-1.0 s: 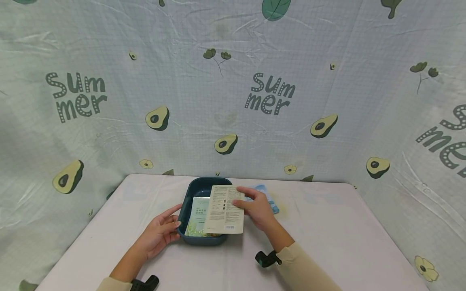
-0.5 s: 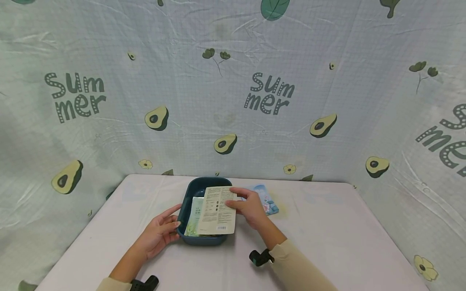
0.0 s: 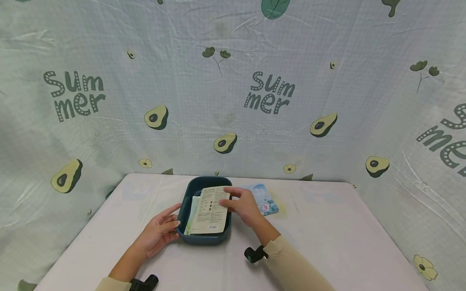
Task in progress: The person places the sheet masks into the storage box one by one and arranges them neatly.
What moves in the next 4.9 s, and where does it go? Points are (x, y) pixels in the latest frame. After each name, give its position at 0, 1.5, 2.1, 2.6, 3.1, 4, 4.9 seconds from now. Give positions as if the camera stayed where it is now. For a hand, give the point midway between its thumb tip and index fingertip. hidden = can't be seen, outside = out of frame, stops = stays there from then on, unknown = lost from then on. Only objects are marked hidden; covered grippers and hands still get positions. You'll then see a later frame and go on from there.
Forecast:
right hand: (218, 194) (213, 199) (229, 197) (239, 198) (246, 198) (254, 189) (257, 188)

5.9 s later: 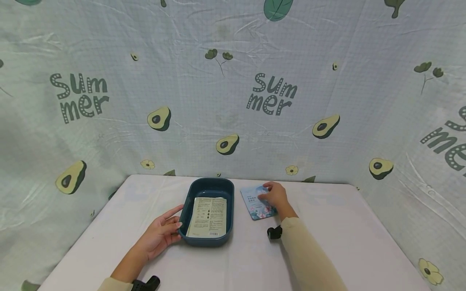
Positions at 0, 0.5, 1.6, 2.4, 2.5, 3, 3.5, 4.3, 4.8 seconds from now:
blue floral sheet mask packet: (260, 202) (259, 201) (259, 203) (261, 203) (261, 204) (263, 205) (264, 206) (263, 211) (263, 213)
right hand: (259, 192) (258, 192) (259, 194) (260, 194) (260, 194) (260, 195) (264, 195) (267, 201) (269, 202)

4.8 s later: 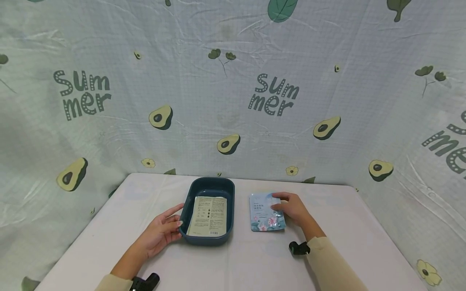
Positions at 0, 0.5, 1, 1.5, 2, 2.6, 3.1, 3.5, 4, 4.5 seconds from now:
blue floral sheet mask packet: (267, 212) (266, 215) (266, 216) (263, 215) (260, 215) (253, 215) (247, 215) (240, 214) (231, 212) (224, 212)
right hand: (269, 202) (268, 204) (268, 203) (265, 203) (263, 203) (256, 203) (251, 202) (243, 200) (235, 198) (229, 196)

